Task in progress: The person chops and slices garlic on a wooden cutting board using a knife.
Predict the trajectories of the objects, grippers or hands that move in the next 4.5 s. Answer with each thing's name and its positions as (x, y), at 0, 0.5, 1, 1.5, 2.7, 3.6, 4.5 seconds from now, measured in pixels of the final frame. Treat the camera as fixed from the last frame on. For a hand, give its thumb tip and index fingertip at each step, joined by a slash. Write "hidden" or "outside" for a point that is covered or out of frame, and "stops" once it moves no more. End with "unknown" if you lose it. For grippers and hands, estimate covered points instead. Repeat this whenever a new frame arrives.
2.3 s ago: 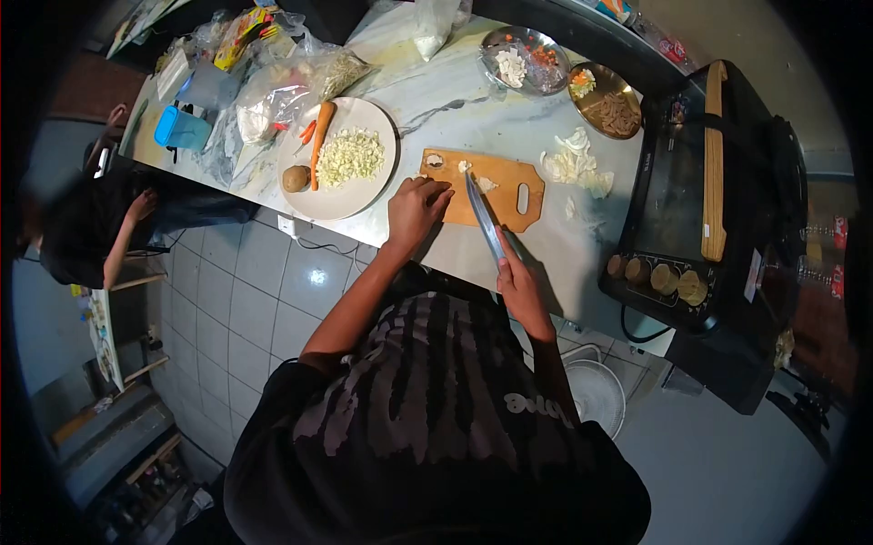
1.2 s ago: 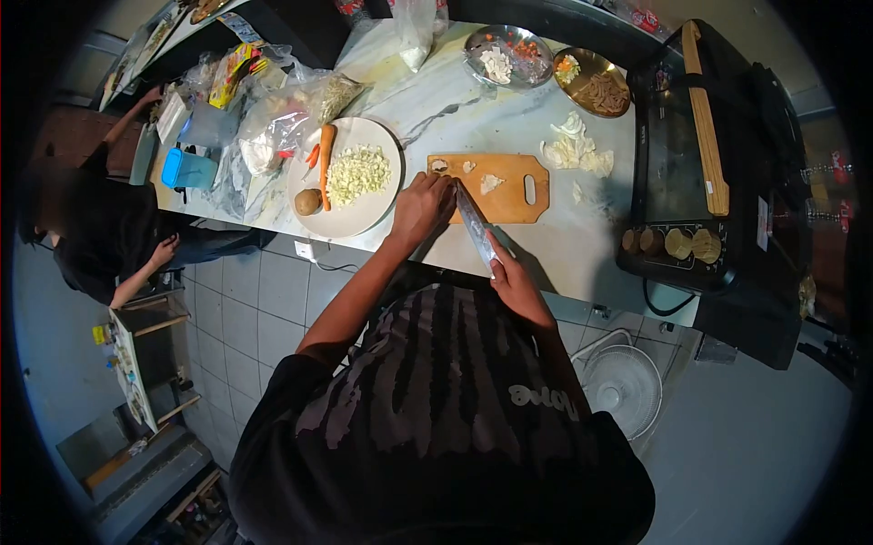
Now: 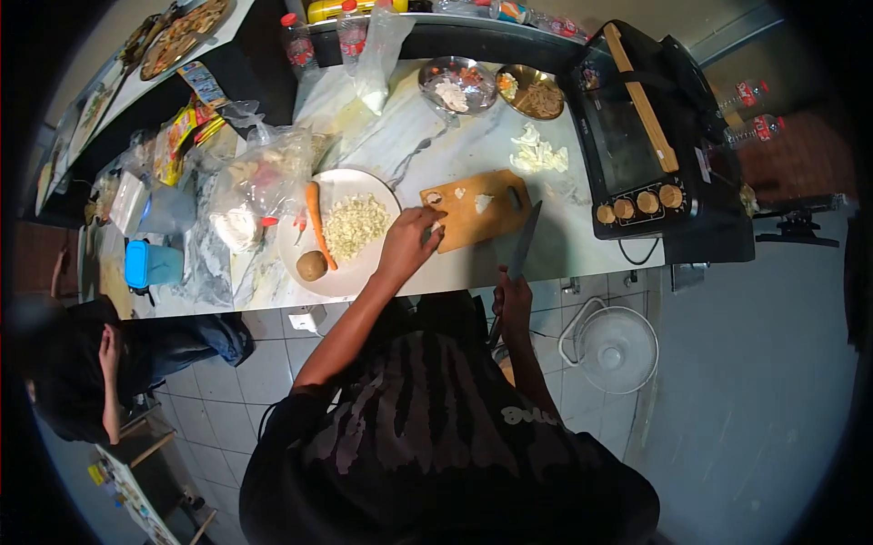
large kitchen knife: (522, 248) (547, 231) (476, 137) (438, 136) (444, 162) (450, 160) (459, 168)
garlic clove: (460, 192) (470, 187) (455, 183) (425, 190) (432, 209) (437, 209) (451, 213)
left hand: (438, 228)/(442, 211) (465, 191)/(463, 182) (449, 184)/(455, 185) (417, 192)/(418, 190) (432, 206)/(433, 204) (431, 206)/(429, 203) (441, 206)/(439, 206)
right hand: (501, 269)/(497, 264) (531, 255)/(526, 255) (456, 185)/(466, 171) (430, 185)/(436, 173) (438, 205)/(443, 188) (444, 204)/(450, 188) (456, 212)/(466, 201)

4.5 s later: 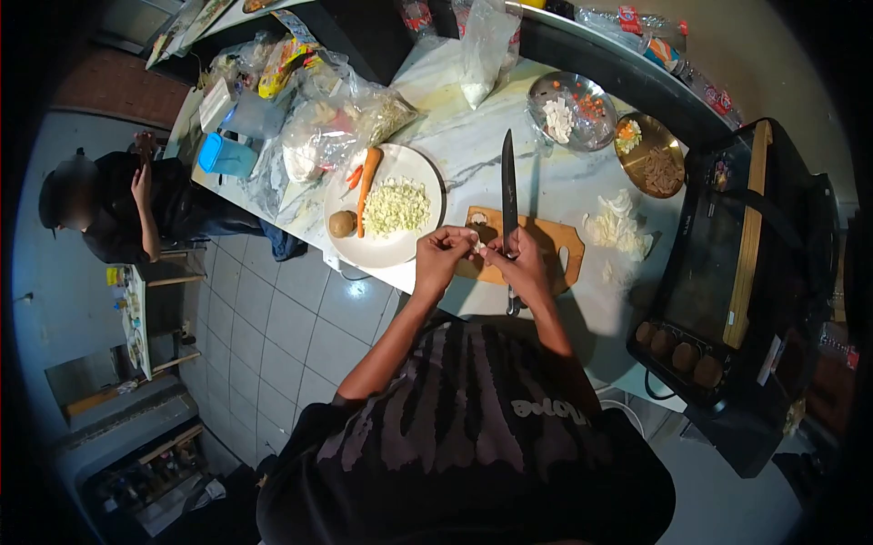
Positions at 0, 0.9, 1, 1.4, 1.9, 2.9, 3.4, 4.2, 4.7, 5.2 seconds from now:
large kitchen knife: (510, 204) (535, 232) (531, 235) (529, 237) (522, 259) (494, 270) (496, 260) (506, 235) (530, 276) (517, 277)
garlic clove: (477, 245) (504, 265) (502, 266) (498, 254) (497, 239) stops
left hand: (472, 233)/(473, 232) (492, 250)/(494, 248) (496, 253)/(497, 249) (499, 240)/(499, 238) (481, 254)/(495, 241) (482, 260)/(499, 241) (482, 260)/(500, 241) (481, 259)/(496, 242) (482, 252)/(495, 240) (495, 235)/(504, 230)
right hand: (482, 247)/(499, 242) (506, 263)/(519, 259) (505, 265)/(518, 263) (501, 266)/(515, 263) (504, 308)/(533, 284) (474, 316)/(495, 287) (477, 313)/(500, 281) (487, 294)/(506, 271) (497, 299)/(536, 290) (492, 309)/(526, 293)

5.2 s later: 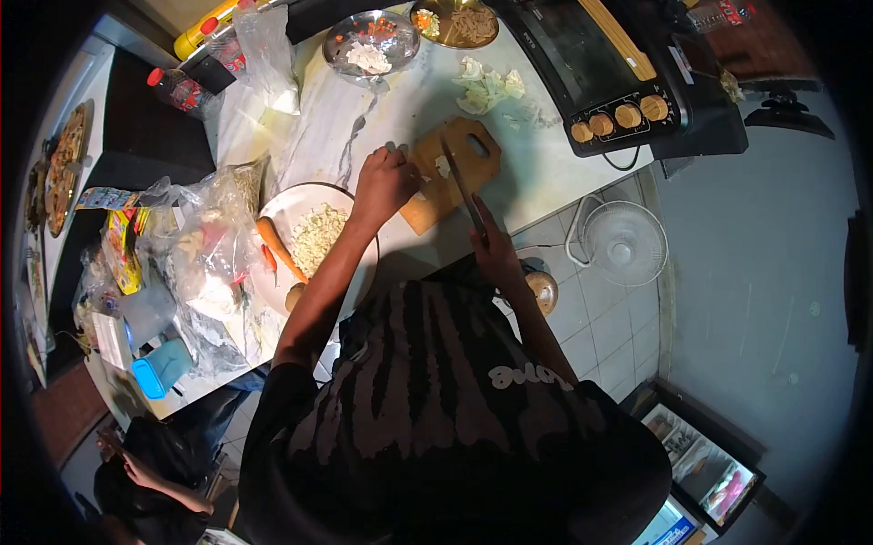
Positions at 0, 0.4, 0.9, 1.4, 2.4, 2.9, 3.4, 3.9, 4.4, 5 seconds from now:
large kitchen knife: (462, 187) (453, 197) (443, 197) (437, 194) stops
right hand: (472, 227)/(480, 190) (464, 238)/(471, 200) (461, 242)/(464, 204) (457, 241)/(459, 200) (463, 237)/(456, 199) (462, 238)/(455, 203) (461, 239)/(454, 203) (461, 237)/(452, 200) (457, 222)/(451, 191) (456, 229)/(449, 196)

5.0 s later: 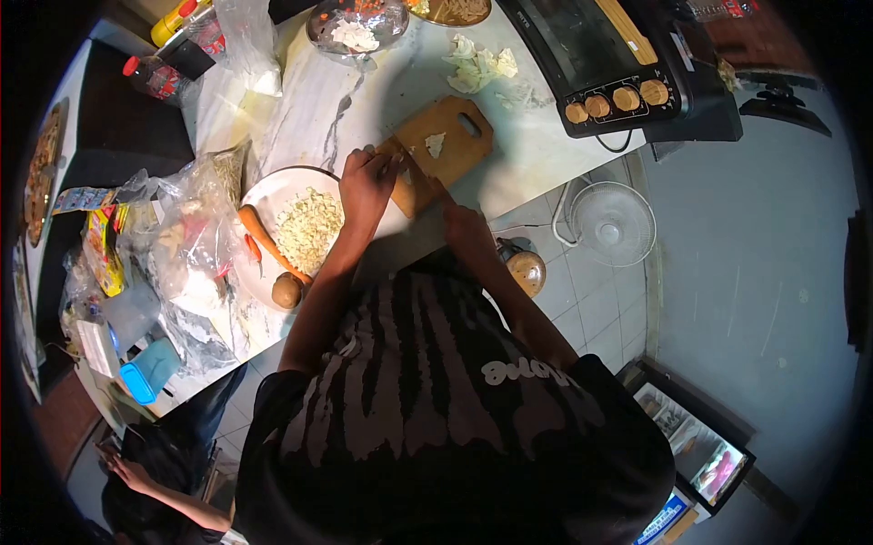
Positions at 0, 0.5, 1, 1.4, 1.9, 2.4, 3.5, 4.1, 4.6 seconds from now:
large kitchen knife: (423, 174) (419, 178) (421, 178) (422, 173) (421, 177) (423, 175) (419, 171) (442, 166) (434, 181)
right hand: (447, 211)/(439, 177) (446, 216)/(440, 179) (449, 216)/(439, 183) (465, 209)/(443, 181) (459, 212)/(443, 179) (452, 208)/(440, 176) (458, 203)/(439, 177) (469, 194)/(462, 165) (456, 209)/(449, 179)

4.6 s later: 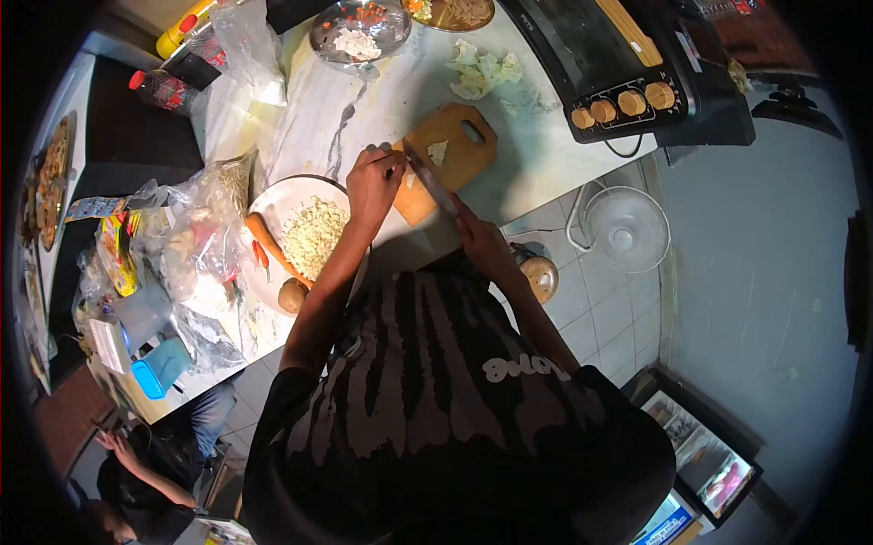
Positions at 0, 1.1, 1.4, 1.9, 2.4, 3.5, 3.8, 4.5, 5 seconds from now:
large kitchen knife: (436, 189) (355, 241) (424, 164) (433, 175) (384, 196) (460, 129) (465, 134) (463, 155) (457, 185)
garlic clove: (408, 166) (399, 188) (399, 188) hidden hidden (409, 177) stops
left hand: (402, 161)/(404, 153) (344, 254)/(284, 237) (365, 200)/(351, 181) (405, 160)/(402, 152) (337, 189)/(337, 181) (411, 183)/(397, 177) (432, 191)/(421, 184) (435, 213)/(424, 222) (437, 233)/(424, 230)
right hand: (459, 218)/(452, 187) (390, 240)/(360, 221) (453, 186)/(437, 158) (460, 200)/(450, 172) (418, 208)/(396, 181) (487, 162)/(478, 136) (496, 160)/(483, 136) (501, 172)/(483, 149) (494, 195)/(476, 177)

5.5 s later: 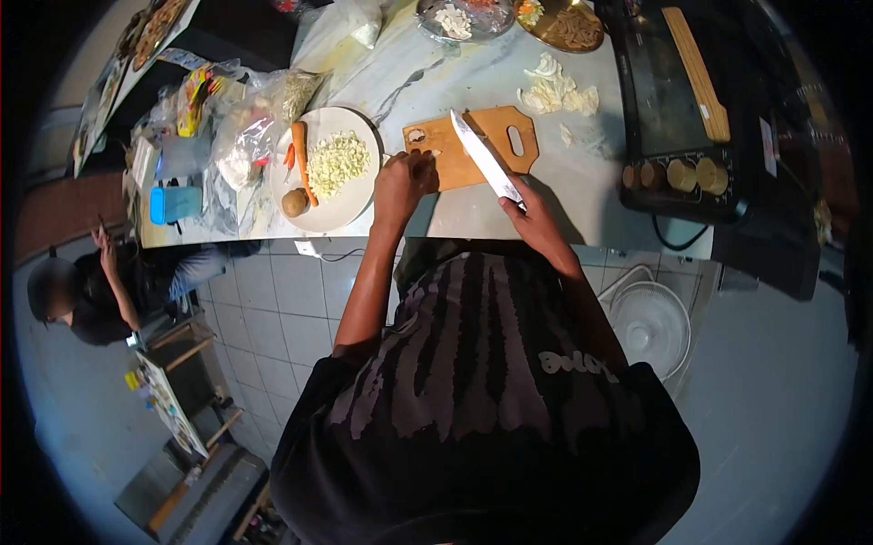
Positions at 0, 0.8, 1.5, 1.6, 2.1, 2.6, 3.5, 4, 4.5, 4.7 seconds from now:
large kitchen knife: (486, 163) (476, 184) (460, 188) (460, 188) (446, 175) (444, 168) stops
left hand: (429, 168)/(425, 157) (436, 170)/(434, 162) (432, 171)/(434, 160) (431, 171)/(434, 160) (424, 147)/(430, 126) (425, 140)/(433, 125) (464, 108)/(454, 85) (469, 119)/(470, 95) (463, 118)/(468, 99) (440, 108)/(450, 91)
right hand: (499, 194)/(503, 171) (470, 224)/(485, 203) (447, 233)/(470, 198) (447, 233)/(470, 198) (452, 219)/(456, 187) (455, 211)/(453, 179) (463, 214)/(455, 176) (460, 214)/(452, 173) (459, 213)/(454, 172) (461, 210)/(459, 171)

